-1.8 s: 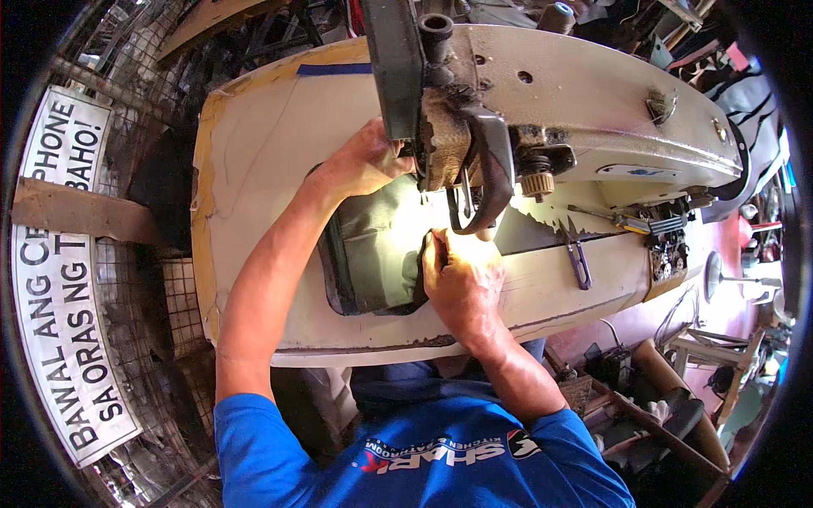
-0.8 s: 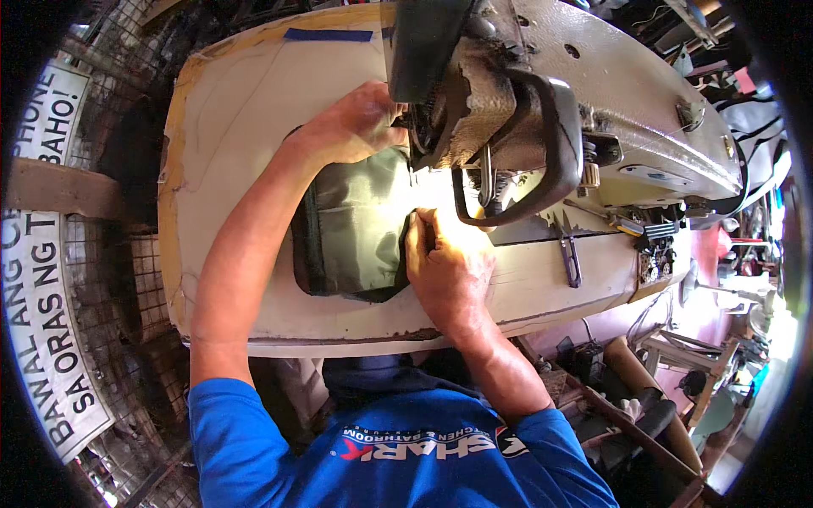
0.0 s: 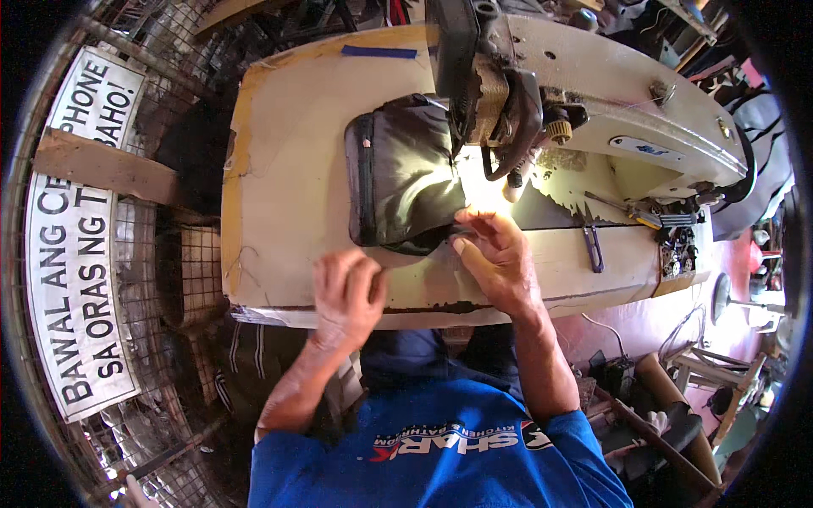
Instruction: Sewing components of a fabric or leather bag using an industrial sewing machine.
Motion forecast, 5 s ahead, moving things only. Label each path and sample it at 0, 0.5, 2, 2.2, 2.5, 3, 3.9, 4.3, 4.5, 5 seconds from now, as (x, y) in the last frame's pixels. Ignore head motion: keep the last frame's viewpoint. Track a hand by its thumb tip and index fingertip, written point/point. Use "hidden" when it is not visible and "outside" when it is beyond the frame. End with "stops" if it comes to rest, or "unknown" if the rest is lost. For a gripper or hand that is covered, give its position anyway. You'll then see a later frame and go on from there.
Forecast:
dark fabric zippered bag panel with green trim: (405, 175) (411, 148) (405, 175) stops
left hand: (382, 275)/(376, 252) (405, 205)/(412, 184) (355, 252)/(356, 238) (354, 251)/(353, 238) (353, 253)/(346, 237) (417, 202)/(429, 177) (415, 229)/(449, 212) (428, 231)/(452, 209) (426, 233)/(452, 207) (439, 239)/(455, 206)
right hand: (463, 239)/(458, 214) (465, 214)/(452, 185) (473, 258)/(459, 228) (473, 260)/(456, 231) (472, 262)/(456, 236) (462, 272)/(453, 247) (460, 291)/(456, 262) (461, 291)/(457, 261) (464, 293)/(460, 264) (470, 286)/(461, 257)

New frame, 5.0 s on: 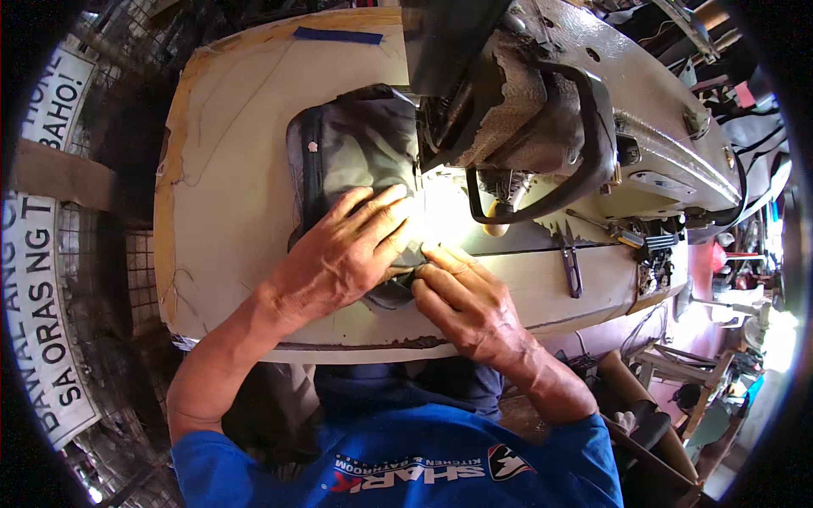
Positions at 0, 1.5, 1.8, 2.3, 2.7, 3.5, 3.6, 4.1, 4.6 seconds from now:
dark fabric zippered bag panel with green trim: (360, 184) (354, 145) (357, 145) (358, 149) (357, 154) (358, 152) (357, 151) (356, 148) (349, 147)
left hand: (397, 261)/(416, 223) (393, 217)/(405, 180) (375, 209)/(397, 183) (376, 190)/(410, 172) (377, 189)/(406, 178) (367, 209)/(405, 194) (364, 212)/(403, 196) (370, 213)/(406, 194) (377, 227)/(400, 208)
right hand: (433, 315)/(422, 284) (428, 262)/(414, 236) (426, 273)/(403, 241) (422, 275)/(403, 249) (424, 280)/(413, 256) (423, 281)/(413, 257) (422, 280)/(414, 256) (423, 270)/(415, 249) (423, 272)/(415, 246)

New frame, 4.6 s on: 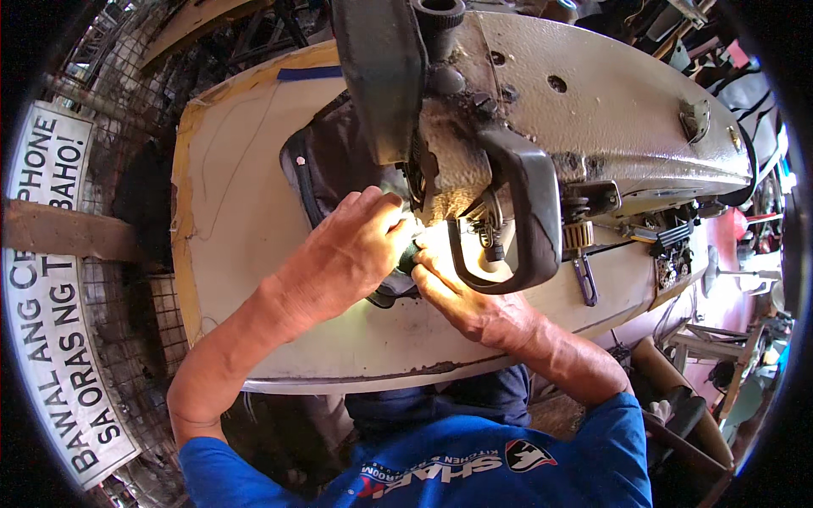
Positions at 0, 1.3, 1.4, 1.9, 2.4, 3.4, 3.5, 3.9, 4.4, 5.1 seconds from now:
dark fabric zippered bag panel with green trim: (347, 188) (343, 192) (343, 192) (340, 198) (342, 199) (327, 225) (328, 228) (331, 231) (330, 234) (334, 242)
left hand: (385, 261)/(405, 240) (390, 233)/(400, 223) (392, 234)/(402, 223) (393, 259)/(412, 242) (405, 256)/(415, 236) (388, 264)/(410, 239) (389, 263)/(409, 239) (396, 259)/(409, 242) (396, 259)/(409, 239) (410, 265)/(421, 233)
right hand: (435, 298)/(424, 275) (430, 299)/(415, 275) (429, 298)/(416, 275) (428, 301)/(417, 282) (435, 292)/(420, 272) (433, 306)/(421, 283) (432, 311)/(420, 287) stops

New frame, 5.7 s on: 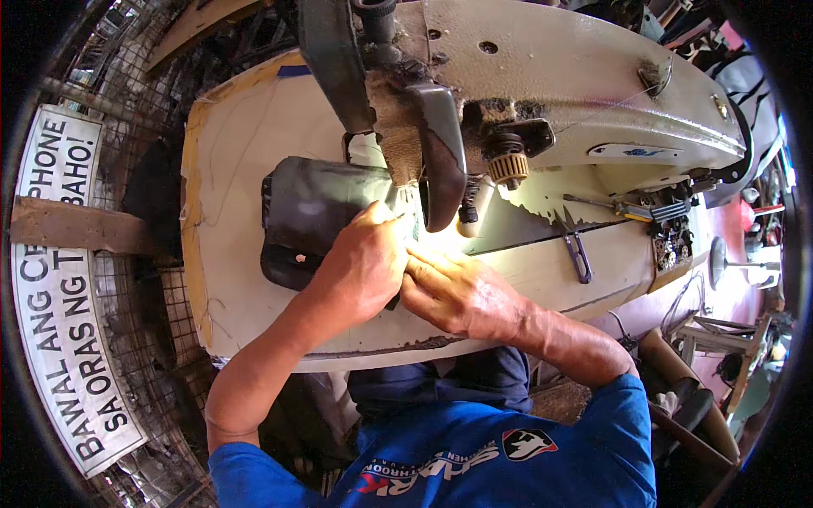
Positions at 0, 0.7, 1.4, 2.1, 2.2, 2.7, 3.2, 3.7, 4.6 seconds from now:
left hand: (403, 243)/(415, 218) (409, 257)/(412, 231) (383, 278)/(385, 244) (387, 275)/(414, 239) (388, 278)/(414, 243) (400, 281)/(419, 245) (408, 282)/(419, 243) (382, 253)/(397, 220) (401, 273)/(416, 243)
right hand: (426, 307)/(413, 284) (428, 303)/(408, 278) (425, 301)/(409, 277) (425, 316)/(420, 293) (427, 320)/(417, 291) (432, 323)/(421, 292) (436, 314)/(424, 285) (426, 298)/(410, 264) (434, 315)/(423, 281)

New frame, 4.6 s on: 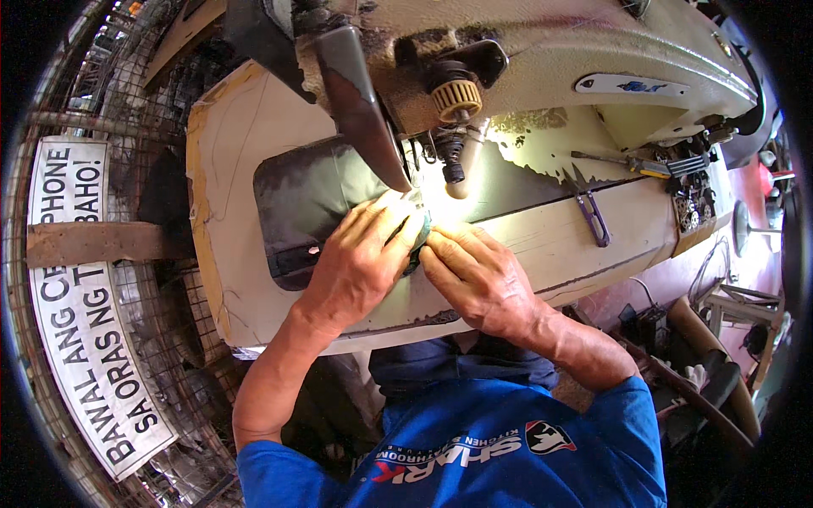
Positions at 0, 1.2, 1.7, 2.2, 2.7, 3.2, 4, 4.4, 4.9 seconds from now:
dark fabric zippered bag panel with green trim: (333, 212) (332, 217) (336, 211) (337, 196) (334, 190) (330, 186) (322, 197) (317, 195) (334, 189)
left hand: (407, 247)/(418, 214) (397, 250)/(416, 223) (414, 260)/(420, 223) (409, 244)/(414, 203) (404, 235)/(411, 197) (392, 209)/(397, 186) (382, 228)/(409, 199) (393, 235)/(407, 206) (407, 234)/(417, 197)
right hand: (444, 288)/(429, 253) (439, 291)/(430, 253) (455, 279)/(435, 245) (452, 257)/(432, 222) (446, 254)/(426, 220) (430, 258)/(410, 226) (440, 265)/(418, 233) (440, 268)/(418, 225) (454, 246)/(428, 220)

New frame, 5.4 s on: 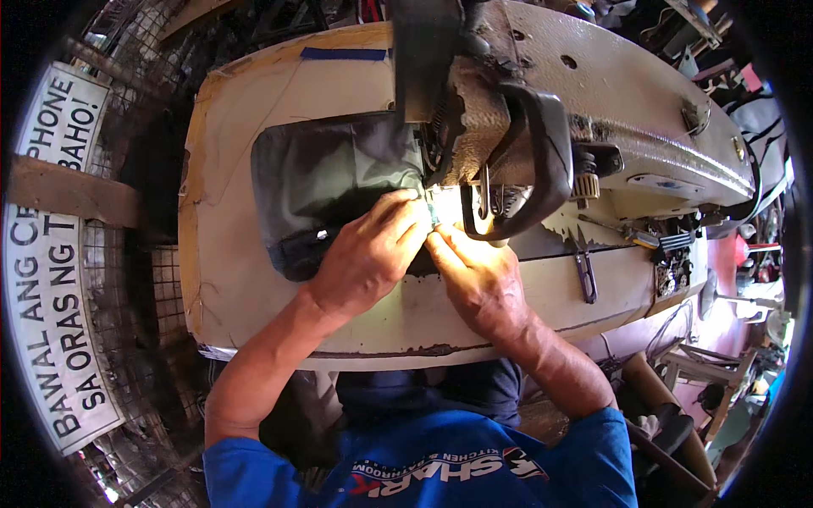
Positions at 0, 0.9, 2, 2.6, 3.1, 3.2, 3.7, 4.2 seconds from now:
left hand: (409, 248)/(424, 219) (407, 228)/(421, 206) (411, 205)/(418, 194) (409, 240)/(413, 219) (409, 242)/(424, 216) (410, 244)/(424, 219) (410, 231)/(420, 214) (412, 232)/(421, 217)
right hand: (447, 264)/(436, 234) (444, 259)/(435, 228) (432, 241)/(416, 216) (446, 274)/(430, 244) (448, 268)/(435, 236) (449, 268)/(435, 236) (448, 261)/(434, 229) (445, 267)/(435, 240)

